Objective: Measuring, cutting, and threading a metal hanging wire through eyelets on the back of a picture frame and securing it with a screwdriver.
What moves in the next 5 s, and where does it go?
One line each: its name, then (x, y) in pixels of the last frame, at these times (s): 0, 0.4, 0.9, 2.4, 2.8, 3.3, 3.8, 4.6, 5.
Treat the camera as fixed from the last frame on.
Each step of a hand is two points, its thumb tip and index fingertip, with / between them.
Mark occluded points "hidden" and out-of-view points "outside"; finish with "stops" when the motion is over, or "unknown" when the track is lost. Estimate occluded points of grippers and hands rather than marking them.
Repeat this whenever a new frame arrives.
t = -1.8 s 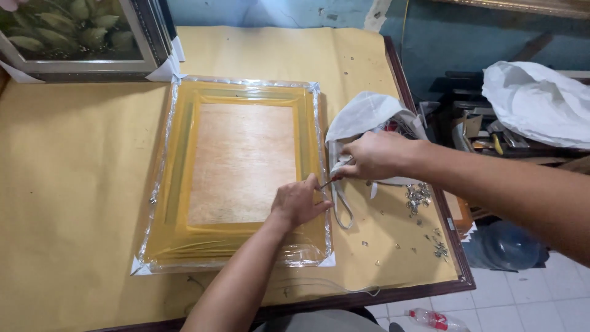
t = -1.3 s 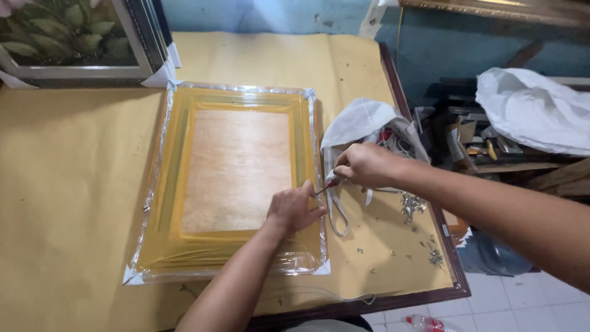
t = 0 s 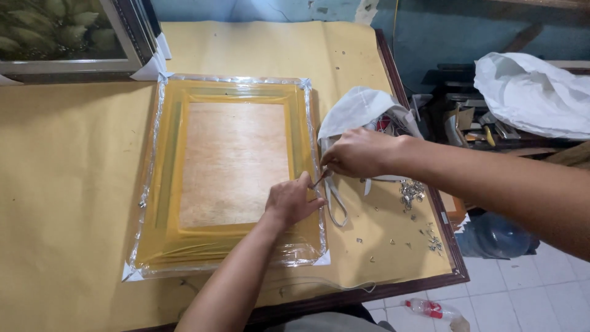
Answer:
right hand: (325, 162)/(326, 168) (341, 161)/(327, 172) (338, 166)/(342, 164) (348, 163)/(323, 169) (329, 161)/(342, 174) (327, 160)/(324, 163) (335, 172)/(333, 179) (332, 158)/(326, 157) (338, 166)/(330, 176)

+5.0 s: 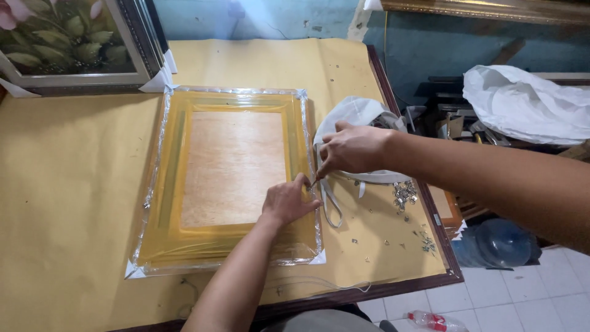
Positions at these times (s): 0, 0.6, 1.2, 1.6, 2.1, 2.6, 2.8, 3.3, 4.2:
left hand: (321, 203)/(305, 187) (322, 202)/(306, 179) (322, 201)/(308, 179) (319, 199)/(308, 187) (319, 200)/(306, 186) (315, 195)/(306, 194) (316, 196)/(306, 194) (315, 198)/(307, 197) (312, 195)/(305, 195)
right hand: (331, 166)/(324, 176) (327, 170)/(310, 161) (322, 167)/(318, 160) (315, 172)/(327, 179) (323, 171)/(320, 180) (319, 163)/(325, 170) (316, 164)/(319, 154) (318, 162)/(328, 165) (323, 165)/(332, 166)

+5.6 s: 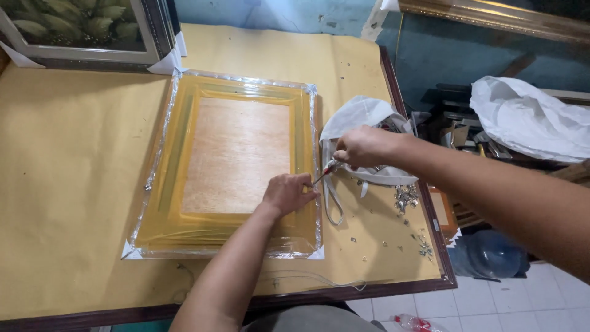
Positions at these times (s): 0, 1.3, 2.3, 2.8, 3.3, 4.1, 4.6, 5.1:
right hand: (335, 160)/(335, 164) (343, 161)/(329, 170) (329, 165)/(336, 162) (328, 158)/(343, 163) (327, 160)/(326, 162) (340, 173)/(327, 147) (324, 166)/(341, 158) (341, 154)/(351, 167)

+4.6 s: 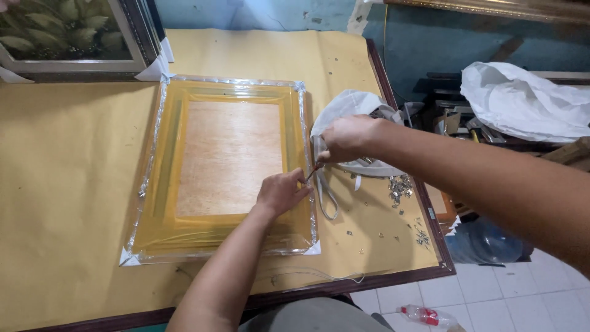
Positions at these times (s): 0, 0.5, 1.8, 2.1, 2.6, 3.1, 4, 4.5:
screwdriver with red and dark handle: (319, 164) (324, 162) (341, 191) stops
thin grey hanging wire: (289, 268) (289, 268) (289, 268) (289, 268) (289, 268) (320, 233) (274, 213) (208, 204)
left hand: (308, 189)/(301, 183) (308, 189)/(300, 182) (311, 199)/(313, 190) (315, 185)/(310, 202) (369, 214)/(367, 215) (371, 217)/(373, 216) (304, 199)/(308, 195) (172, 211)/(174, 206)
right hand: (314, 162)/(332, 153) (330, 148)/(342, 161) (366, 202)/(364, 193) (378, 196)/(377, 193) (408, 186)/(400, 181) (390, 176)/(387, 159) (309, 217)/(305, 212) (228, 228)/(223, 220)

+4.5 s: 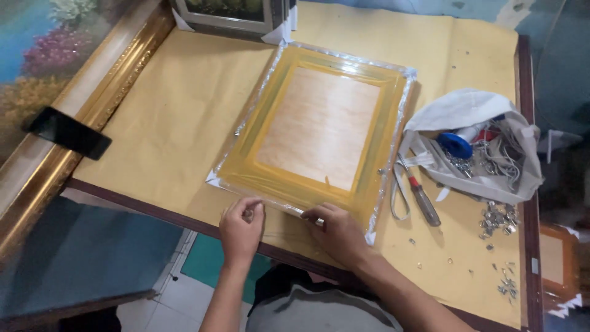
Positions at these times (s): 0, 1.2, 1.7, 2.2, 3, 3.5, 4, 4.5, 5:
thin grey hanging wire: (281, 209) (286, 202) (318, 205) (317, 208) (268, 188) (267, 191) (267, 196) stops
left hand: (260, 206)/(262, 202) (241, 205)/(241, 201) (241, 196)/(242, 191) (224, 185)/(224, 180) (228, 195)/(226, 193) (221, 197)/(220, 193) stops
right hand: (309, 224)/(304, 216) (271, 204)/(270, 203) (239, 195)/(240, 189) (240, 193)/(236, 191) (228, 188)/(225, 186) (230, 194)/(225, 186) (231, 197)/(227, 195) (229, 201)/(225, 194) (227, 197)/(223, 196)

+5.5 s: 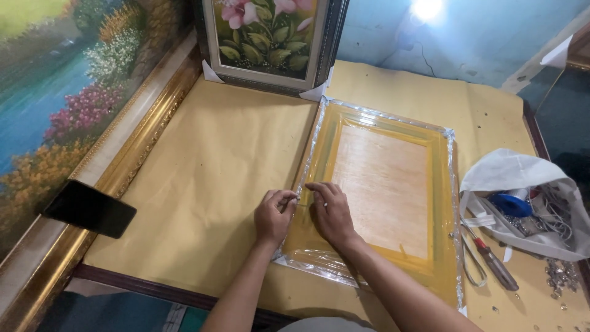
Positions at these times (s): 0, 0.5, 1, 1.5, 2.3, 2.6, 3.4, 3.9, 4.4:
right hand: (316, 192)/(306, 186) (318, 204)/(322, 195) (297, 211)/(301, 205) (304, 208)/(303, 204) (304, 208)/(301, 204) (301, 206)/(300, 201) (307, 198)/(310, 197) (300, 204)/(308, 203) (299, 204)/(303, 207)

